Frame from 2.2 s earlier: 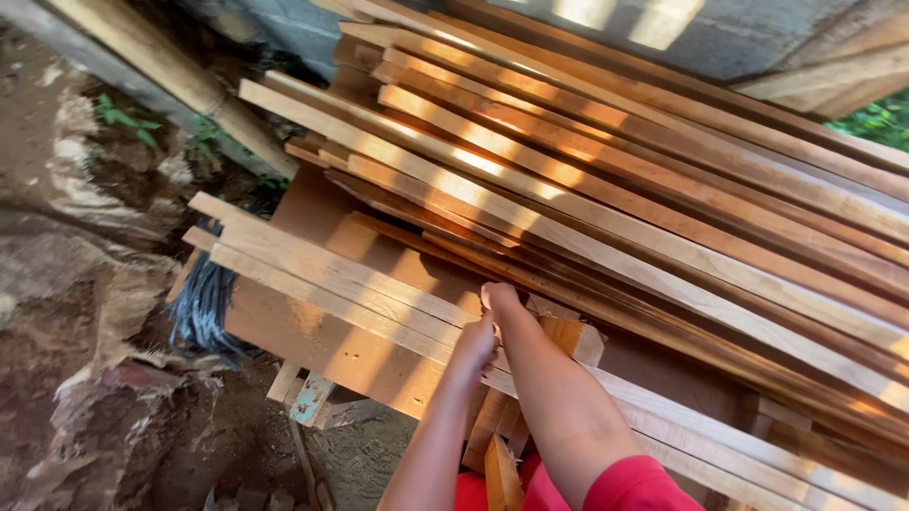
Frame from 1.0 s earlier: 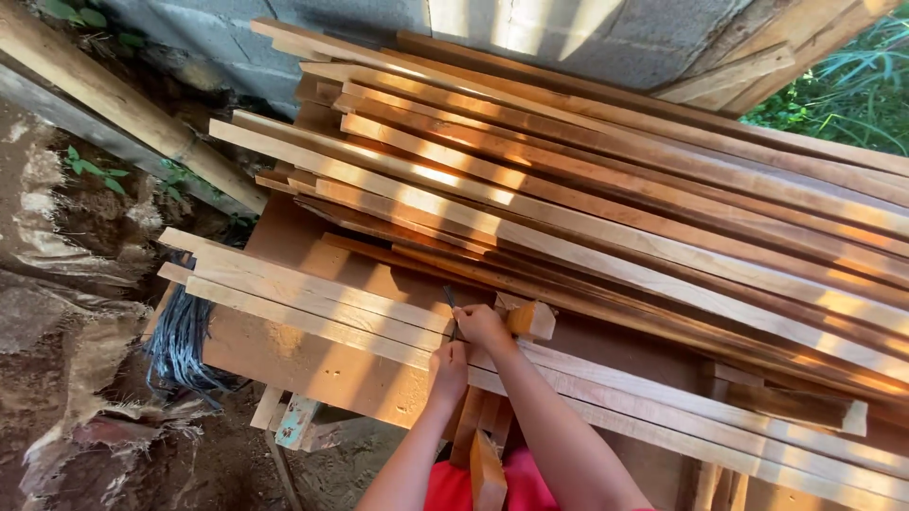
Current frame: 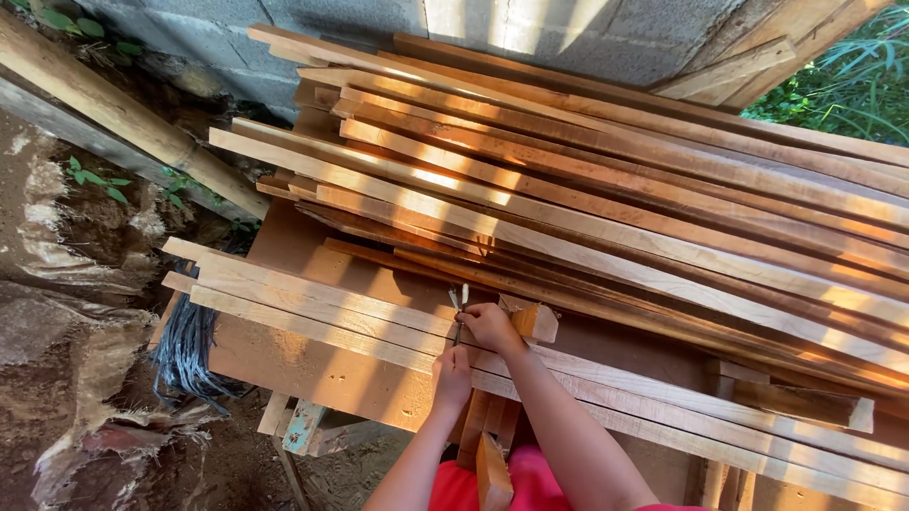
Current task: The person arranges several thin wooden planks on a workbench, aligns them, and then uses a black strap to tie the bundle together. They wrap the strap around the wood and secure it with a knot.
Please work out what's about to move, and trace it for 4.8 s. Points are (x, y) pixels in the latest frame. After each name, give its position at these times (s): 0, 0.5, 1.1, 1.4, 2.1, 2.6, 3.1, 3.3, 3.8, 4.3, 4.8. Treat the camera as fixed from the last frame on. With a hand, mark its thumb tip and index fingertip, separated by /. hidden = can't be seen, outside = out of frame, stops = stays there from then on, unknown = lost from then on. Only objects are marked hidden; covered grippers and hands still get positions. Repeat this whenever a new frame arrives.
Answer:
left hand: (461, 347)/(468, 367) (462, 348)/(469, 368) (458, 350)/(465, 371) (459, 349)/(466, 370) (460, 349)/(466, 368) (452, 348)/(456, 363) (446, 289)/(443, 301) (457, 286)/(455, 293) (454, 319)/(454, 318) stops
right hand: (459, 317)/(460, 318) (465, 321)/(463, 322) (462, 319)/(462, 316) (466, 320)/(465, 325) (455, 302)/(454, 309) (456, 298)/(450, 303) (452, 314)/(454, 318) (454, 316)/(453, 317) (458, 308)/(457, 315) (459, 305)/(460, 312) (461, 315)/(452, 309)

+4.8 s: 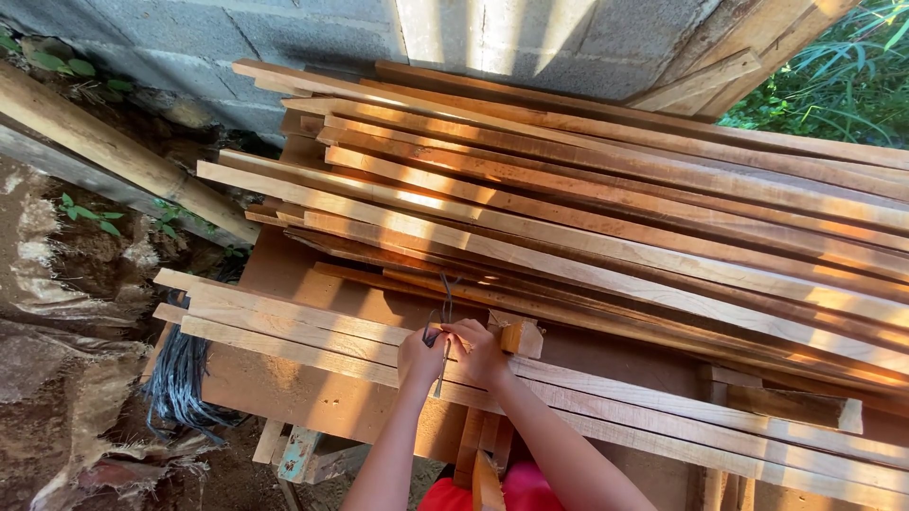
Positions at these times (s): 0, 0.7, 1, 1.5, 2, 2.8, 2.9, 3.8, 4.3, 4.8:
right hand: (449, 334)/(440, 328) (453, 337)/(449, 324) (453, 335)/(451, 326) (456, 338)/(453, 336) (454, 336)/(448, 325) (453, 336)/(449, 332) (451, 337)/(447, 327) (445, 345)/(454, 340) (455, 338)/(455, 333) (453, 345)/(458, 342)

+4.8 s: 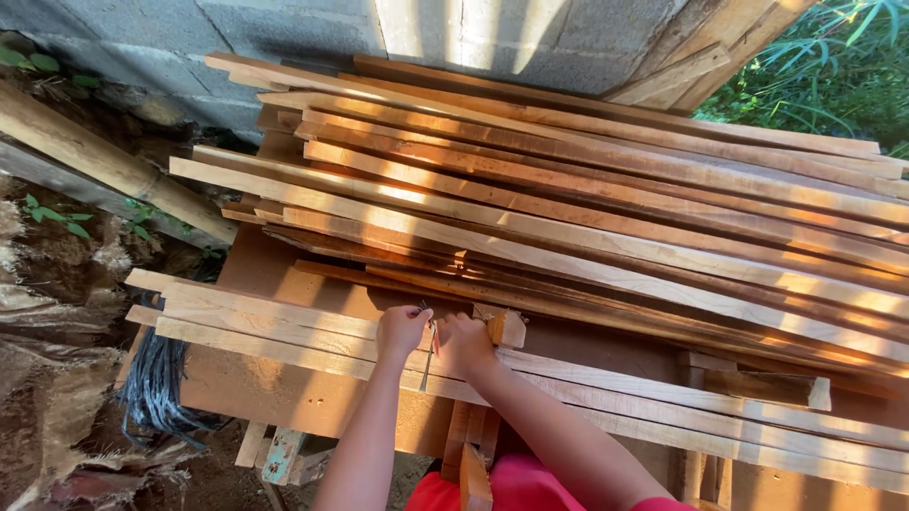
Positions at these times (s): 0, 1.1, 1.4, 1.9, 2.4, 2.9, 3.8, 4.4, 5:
black strap: (432, 332) (432, 335) (439, 309) (441, 306) (445, 300) (438, 331) stops
left hand: (431, 316)/(426, 320) (420, 306)/(419, 298) (440, 325)/(430, 323) (440, 321)/(437, 327) (440, 321)/(439, 325) (462, 347)/(440, 322) (494, 409)/(484, 351) (451, 391)/(434, 357) (283, 371)/(284, 349)
right hand: (439, 338)/(443, 334) (433, 314)/(435, 320) (441, 304)/(433, 312) (442, 296)/(432, 307) (446, 292)/(434, 306) (508, 404)/(520, 365) (526, 420)/(543, 351) (467, 418)/(465, 382) (238, 356)/(255, 320)

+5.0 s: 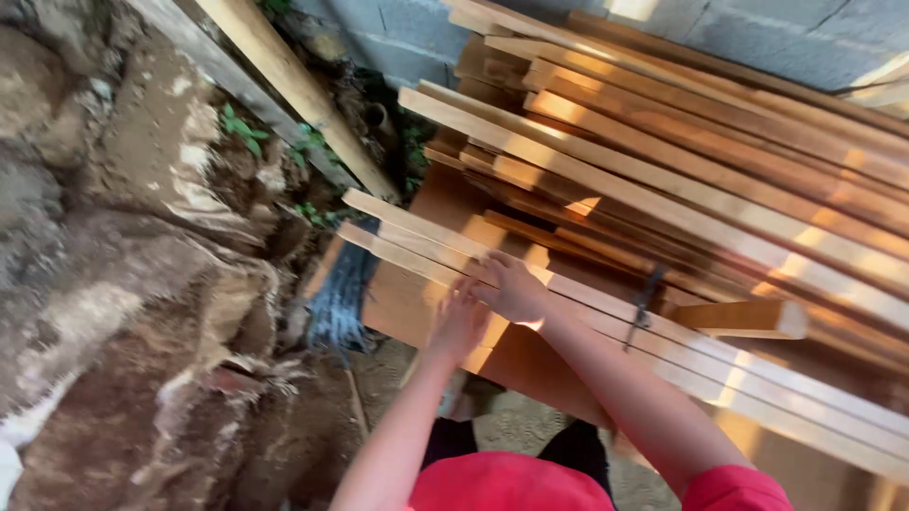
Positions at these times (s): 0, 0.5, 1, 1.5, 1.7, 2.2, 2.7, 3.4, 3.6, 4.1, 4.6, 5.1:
bundle of pale wooden planks: (760, 390) (768, 392) (768, 392) (768, 392) (768, 392) (768, 392) (768, 392) (768, 392) (783, 398) (772, 402) stops
black strap: hidden hidden (367, 292) (415, 329) (432, 344) (477, 365) (632, 412) (800, 480) (823, 488) outside (896, 391) (890, 389)
left hand: (488, 316)/(485, 296) (364, 296)/(354, 288) (370, 314)/(369, 310) (367, 311)/(371, 305) (364, 308)/(368, 304) (365, 294)/(362, 297) (560, 334)/(557, 346) (806, 417)/(789, 399) (841, 427)/(820, 413) (822, 461)/(863, 401) (814, 456)/(852, 394) (817, 459)/(850, 396)
right hand: (475, 294)/(484, 263) (390, 298)/(397, 293) (371, 275)/(392, 278) (413, 297)/(410, 293) (418, 292)/(427, 301) (478, 317)/(478, 335) (626, 352)/(625, 358) (842, 434)/(822, 432) (864, 447)/(849, 444) outside outside/(908, 411) outside/(906, 411)

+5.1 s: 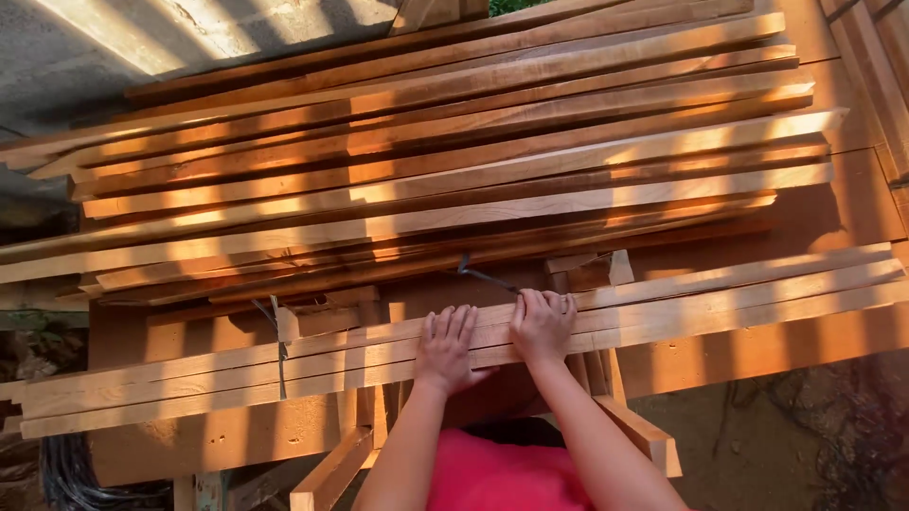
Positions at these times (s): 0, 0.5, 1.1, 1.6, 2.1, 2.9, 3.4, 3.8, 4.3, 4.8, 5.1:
black strap: (500, 284) (501, 284) (487, 313) (587, 331) (594, 342) (576, 371) (487, 413) (481, 407) (531, 259) (508, 287) (499, 289)
left hand: (488, 374)/(475, 309) (488, 374)/(475, 309) (468, 372)/(478, 322) (512, 359)/(478, 305) (545, 316)/(506, 322) (482, 292)/(480, 301) (461, 301)/(457, 297) (517, 301)/(487, 308) (526, 279)/(525, 285) (509, 303)/(512, 307) (505, 300)/(514, 308)
right hand: (520, 298)/(522, 295) (521, 298)/(523, 294) (511, 331)/(507, 320) (556, 361)/(549, 377) (551, 334)/(523, 341) (573, 391)/(547, 380) (512, 383)/(511, 404) (518, 356)/(520, 356) (519, 363)/(520, 370) (536, 396)/(539, 417) (541, 348)/(533, 375)

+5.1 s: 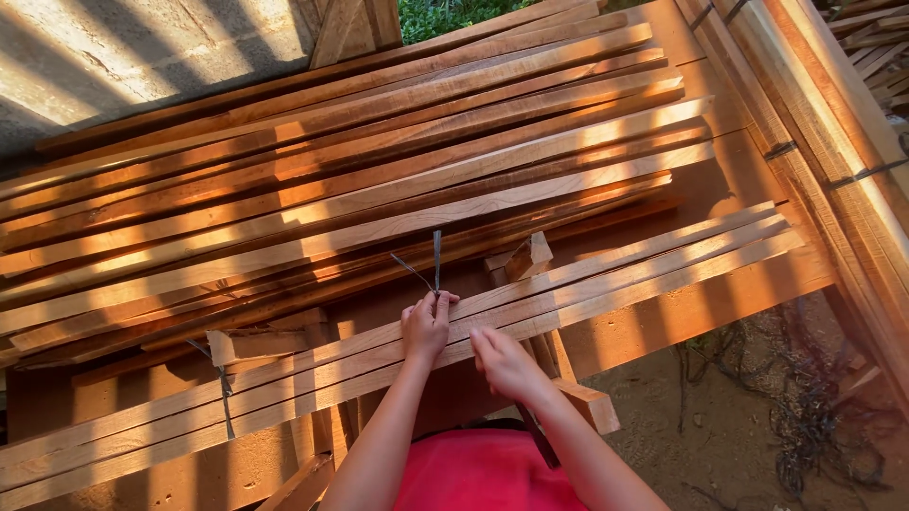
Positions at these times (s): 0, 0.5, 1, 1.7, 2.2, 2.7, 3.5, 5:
black strap: (436, 284) (463, 308) (452, 275) (466, 275) (468, 268) (454, 274) (449, 272) (442, 283)
right hand: (481, 331)/(477, 358) (432, 249)/(435, 261) (454, 308)/(457, 298) (469, 291)/(453, 299) (464, 241)/(452, 250) (469, 246)/(465, 250) (464, 300)/(463, 284) (467, 302)/(458, 284)

